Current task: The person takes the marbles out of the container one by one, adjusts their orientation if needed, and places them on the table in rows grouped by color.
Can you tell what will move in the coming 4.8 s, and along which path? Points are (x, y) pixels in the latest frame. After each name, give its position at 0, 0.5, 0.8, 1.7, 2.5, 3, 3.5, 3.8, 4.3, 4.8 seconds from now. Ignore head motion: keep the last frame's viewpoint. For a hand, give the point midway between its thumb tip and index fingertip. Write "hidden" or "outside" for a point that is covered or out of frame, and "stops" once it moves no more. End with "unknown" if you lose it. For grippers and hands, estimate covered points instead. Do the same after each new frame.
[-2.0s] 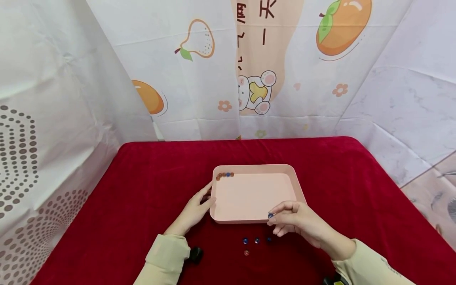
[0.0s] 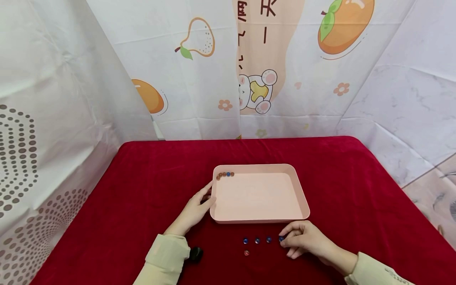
right hand: (282, 245) (282, 244) (285, 236) (270, 193) (252, 176) (242, 169) (238, 165) (235, 164) (230, 165) (227, 168)

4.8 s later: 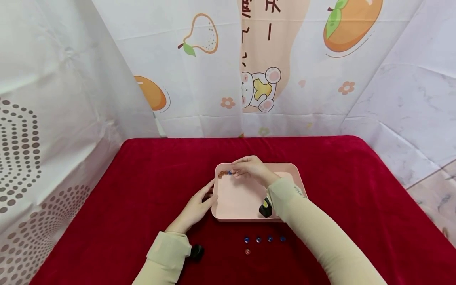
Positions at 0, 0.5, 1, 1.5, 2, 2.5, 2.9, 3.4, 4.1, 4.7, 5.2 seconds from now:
amber glass marble: (234, 172) (234, 172) (234, 172) (234, 173) (234, 173) hidden hidden hidden (250, 168) (257, 176) (261, 186)
right hand: (230, 167) (229, 170) (230, 172) (231, 175) (231, 177) (231, 177) (234, 174) (240, 169) (248, 171) (257, 180) (261, 191)

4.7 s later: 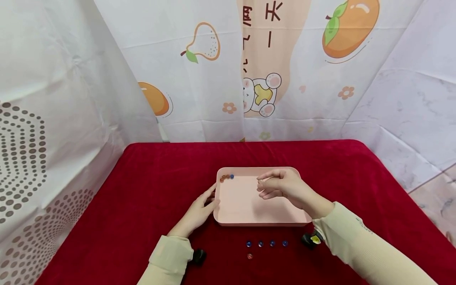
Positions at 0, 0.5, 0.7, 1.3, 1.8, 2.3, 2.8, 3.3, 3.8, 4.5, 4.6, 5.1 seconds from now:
amber glass marble: (258, 179) (262, 189) (265, 197) (270, 211) (272, 223) (270, 237) (268, 247) (266, 253) stops
right hand: (258, 184) (262, 194) (264, 202) (269, 216) (270, 227) (268, 244) (265, 254) (263, 260) (261, 261) (261, 261) (261, 261) (264, 254)

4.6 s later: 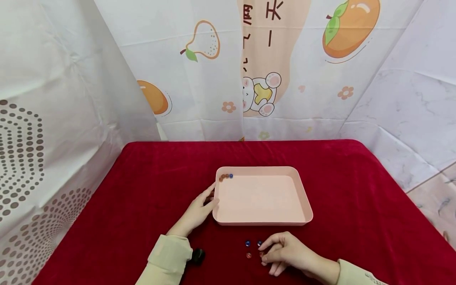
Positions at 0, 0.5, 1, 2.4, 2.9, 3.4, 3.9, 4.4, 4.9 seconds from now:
right hand: (260, 260) (263, 254) (264, 235) (239, 183) (234, 173) (233, 168) (230, 166) (230, 169) (231, 172)

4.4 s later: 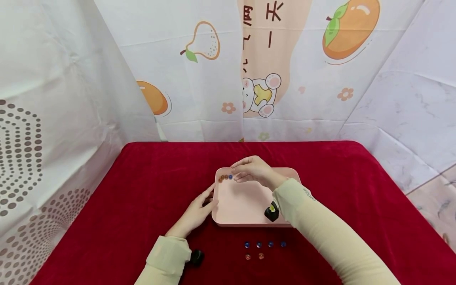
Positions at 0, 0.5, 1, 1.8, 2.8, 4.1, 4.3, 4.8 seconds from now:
blue glass marble: (230, 177) (230, 177) (230, 177) (230, 177) (229, 178) hidden hidden (241, 169)
right hand: (230, 170) (230, 173) (230, 175) (227, 180) (225, 182) (233, 168) (234, 168) (239, 173)

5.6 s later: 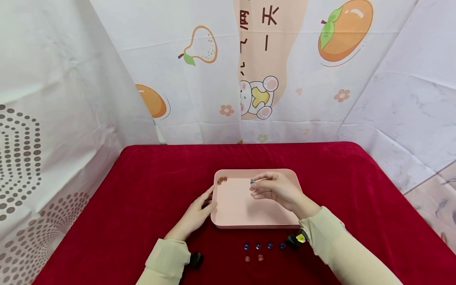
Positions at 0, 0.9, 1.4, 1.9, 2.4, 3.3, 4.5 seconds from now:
blue glass marble: (252, 181) (272, 202) (284, 213) (294, 226) (296, 237) (293, 242) (292, 244)
right hand: (251, 185) (272, 206) (285, 217) (294, 229) (297, 242) (294, 248) (295, 249)

